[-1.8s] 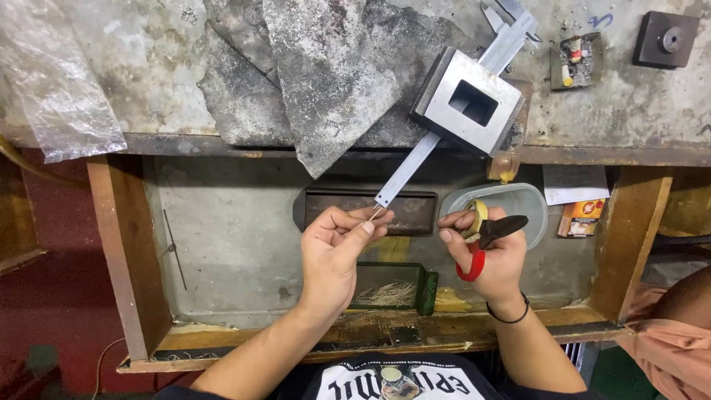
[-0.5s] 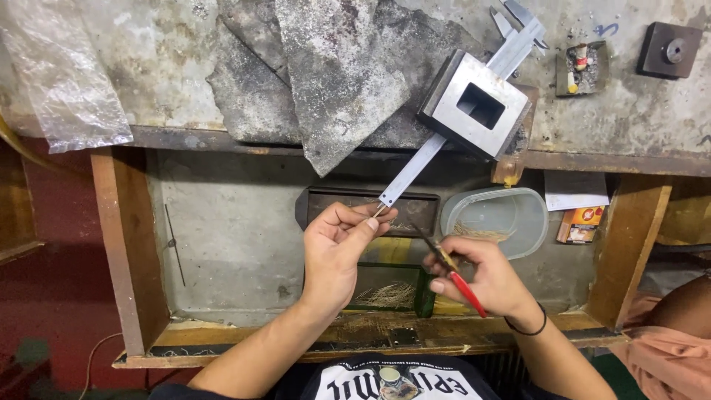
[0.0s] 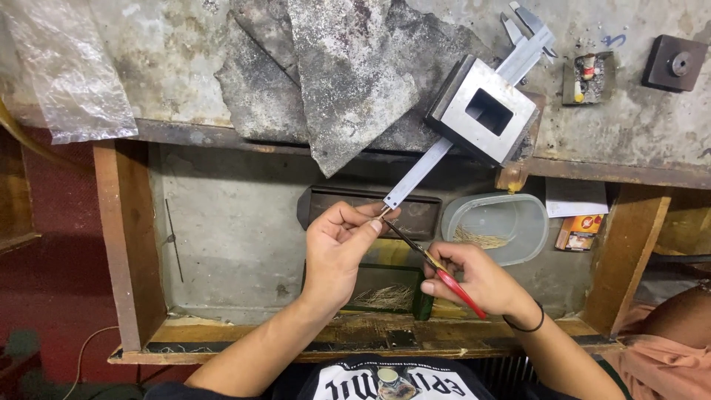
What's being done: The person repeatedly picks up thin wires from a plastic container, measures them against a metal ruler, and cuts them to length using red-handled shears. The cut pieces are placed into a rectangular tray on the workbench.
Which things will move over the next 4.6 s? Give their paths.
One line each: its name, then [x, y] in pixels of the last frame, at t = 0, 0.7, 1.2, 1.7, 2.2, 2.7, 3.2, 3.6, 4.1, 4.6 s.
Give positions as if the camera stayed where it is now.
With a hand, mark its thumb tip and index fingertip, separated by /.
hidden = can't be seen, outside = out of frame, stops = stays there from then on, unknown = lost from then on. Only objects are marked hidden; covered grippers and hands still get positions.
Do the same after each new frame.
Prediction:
shears with red and yellow handles: [431, 262] [427, 255] [424, 258] [418, 273] [441, 278] [519, 292] [557, 260] [563, 255] [580, 251] [593, 242]
small bunch of thin wires: [382, 213] [381, 214] [381, 220] [380, 242] [386, 286] hidden hidden hidden hidden hidden
left hand: [381, 222]/[375, 223] [381, 224]/[375, 224] [382, 229]/[374, 231] [380, 245]/[373, 248] [385, 287]/[384, 284] [452, 281]/[448, 282] [475, 235]/[481, 221] [453, 225]/[453, 219] [479, 233]/[514, 223] [492, 238]/[486, 239]
right hand: [419, 286]/[431, 280] [415, 278]/[427, 270] [415, 277]/[431, 278] [404, 288]/[429, 301] [447, 305]/[453, 294] [560, 262]/[562, 273] [594, 247]/[605, 255] [598, 247]/[611, 252] [612, 247]/[630, 257] [623, 237]/[636, 253]

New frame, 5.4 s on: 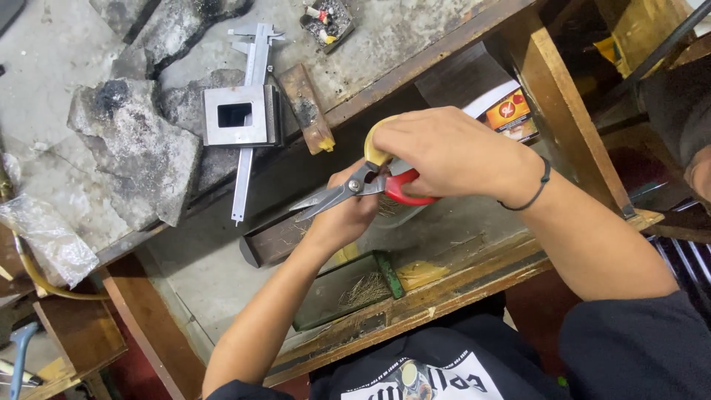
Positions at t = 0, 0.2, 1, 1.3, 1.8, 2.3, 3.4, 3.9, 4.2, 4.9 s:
shears with red and yellow handles: [367, 181] [360, 180] [370, 168] [374, 156] [383, 141] [360, 187] [348, 263] [349, 262] [349, 261] [339, 257]
left hand: [379, 176]/[380, 181] [380, 172]/[380, 182] [390, 188]/[387, 196] [392, 175]/[396, 176] [391, 196]/[388, 181] [362, 204]/[363, 201] [329, 229]/[330, 220] [330, 232]/[331, 223] [326, 231]/[330, 222] [321, 226]/[323, 217]
right hand: [406, 184]/[381, 155] [404, 185]/[383, 166] [411, 181]/[382, 156] [410, 170]/[387, 148] [421, 158]/[397, 133] [390, 189]/[370, 173] [319, 247]/[332, 240] [322, 244]/[332, 240] [321, 245]/[334, 239] [319, 243]/[320, 237]

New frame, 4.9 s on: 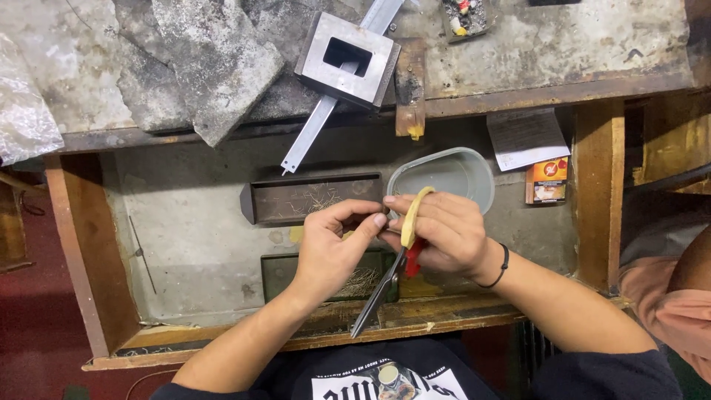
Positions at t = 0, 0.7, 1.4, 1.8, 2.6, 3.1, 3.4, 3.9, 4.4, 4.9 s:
shears with red and yellow handles: [402, 253] [404, 261] [406, 260] [397, 197] [342, 171] [390, 189] [387, 194] [390, 192] [393, 215] [376, 220]
small bunch of thin wires: [387, 218] [388, 217] [378, 224] [344, 227] [296, 197] [291, 184] stops
left hand: [382, 214]/[386, 205] [389, 219]/[391, 210] [387, 224]/[385, 224] [347, 232]/[347, 233] [293, 206]/[294, 205] [289, 193]/[287, 200] [292, 192]/[286, 199] [293, 188]/[287, 193] stops
right hand: [382, 231]/[390, 227] [383, 231]/[398, 230] [386, 230]/[397, 230] [357, 225]/[374, 212] [299, 190]/[318, 182] [349, 201]/[366, 197] [351, 204]/[367, 197] [354, 200]/[369, 195] [375, 227]/[392, 220] [367, 247]/[383, 239]

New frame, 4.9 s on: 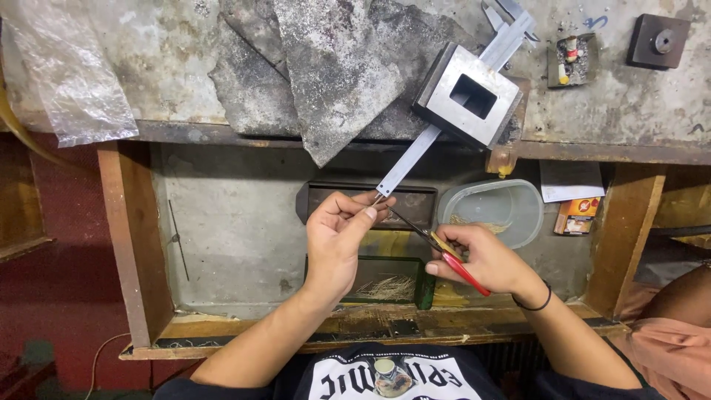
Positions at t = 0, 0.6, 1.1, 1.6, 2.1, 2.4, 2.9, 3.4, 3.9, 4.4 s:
shears with red and yellow handles: [435, 242] [434, 244] [432, 244] [427, 238] [424, 232] [423, 231] [422, 232] [417, 263] [410, 264] [468, 273]
small bunch of thin wires: [375, 201] [374, 202] [374, 201] [373, 202] [372, 203] [372, 203] [373, 203] [369, 234] [370, 243] hidden
left hand: [374, 209]/[368, 213] [374, 210]/[367, 213] [373, 209]/[366, 212] [372, 210]/[365, 212] [371, 211]/[364, 211] [371, 209]/[364, 211] [372, 212]/[365, 212] [369, 238]/[359, 242] [372, 250]/[367, 252] [385, 286]/[385, 286]
right hand: [426, 268]/[440, 261] [427, 271]/[440, 261] [426, 269]/[441, 261] [422, 262]/[436, 255] [416, 260]/[435, 252] [414, 260]/[431, 250] [413, 258]/[433, 256] [411, 283]/[432, 286] [397, 276]/[420, 289] [446, 284]/[459, 285]

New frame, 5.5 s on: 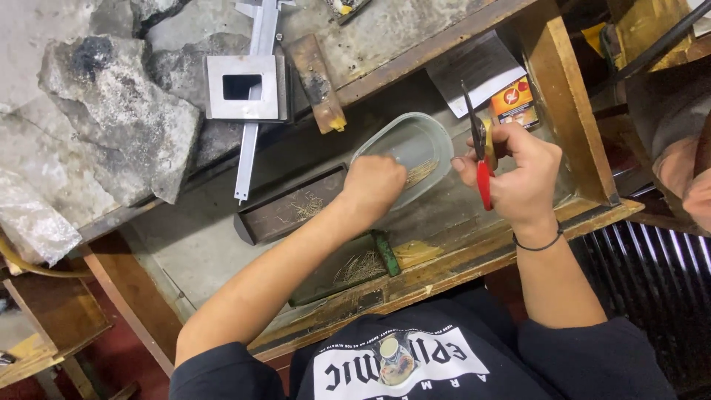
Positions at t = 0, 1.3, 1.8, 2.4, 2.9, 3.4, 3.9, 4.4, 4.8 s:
shears with red and yellow handles: [481, 147] [468, 147] [459, 164] [413, 218] [416, 225] [412, 230] stops
small bunch of thin wires: hidden hidden [406, 169] [405, 183] [405, 188] [406, 188] [403, 189] stops
left hand: [386, 179]/[390, 186] [393, 189]/[396, 186] [404, 170]/[413, 161] [406, 185]/[414, 175] [405, 190]/[412, 181] [406, 185]/[416, 178] [398, 189]/[403, 175] [398, 190]/[405, 179] [401, 193]/[408, 186]
right hand: [452, 155]/[474, 144] [448, 159]/[472, 153] [433, 177]/[452, 163] [391, 203]/[404, 185] [393, 205]/[408, 198] [394, 202]/[405, 196] [395, 201]/[406, 196] [391, 206]/[403, 201] [392, 208]/[407, 202]

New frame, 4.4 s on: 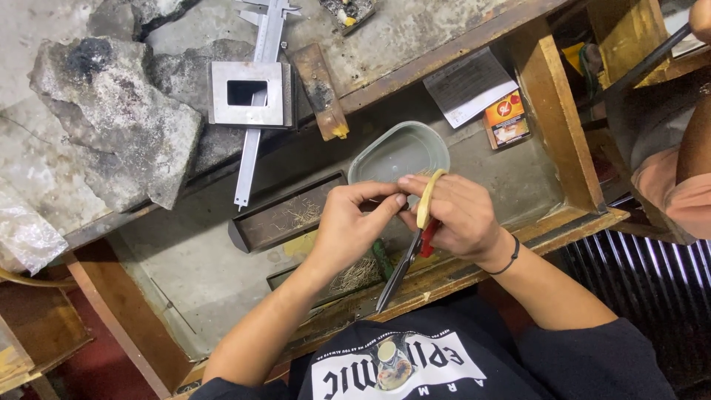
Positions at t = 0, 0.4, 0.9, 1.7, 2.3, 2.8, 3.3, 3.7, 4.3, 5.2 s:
shears with red and yellow handles: [417, 239] [417, 237] [380, 254] [292, 205] [288, 195] [326, 197] [352, 183] [354, 186] [353, 212] [334, 219]
small bunch of thin wires: [407, 197] [407, 199] [369, 223] [270, 241] [259, 225] [251, 218] [248, 212] stops
left hand: [403, 196]/[409, 186] [406, 200]/[412, 193] [368, 223]/[368, 224] [270, 246]/[269, 246] [260, 233]/[261, 230] [253, 226]/[253, 231] [249, 220]/[247, 228] [250, 219]/[247, 225] stops
right hand: [397, 212]/[410, 207] [397, 214]/[412, 208] [359, 238]/[377, 229] [274, 240]/[284, 219] [258, 220]/[273, 205] [305, 210]/[315, 190] [338, 191]/[345, 178] [342, 196]/[356, 185] [349, 232]/[358, 217] [333, 248]/[346, 235]

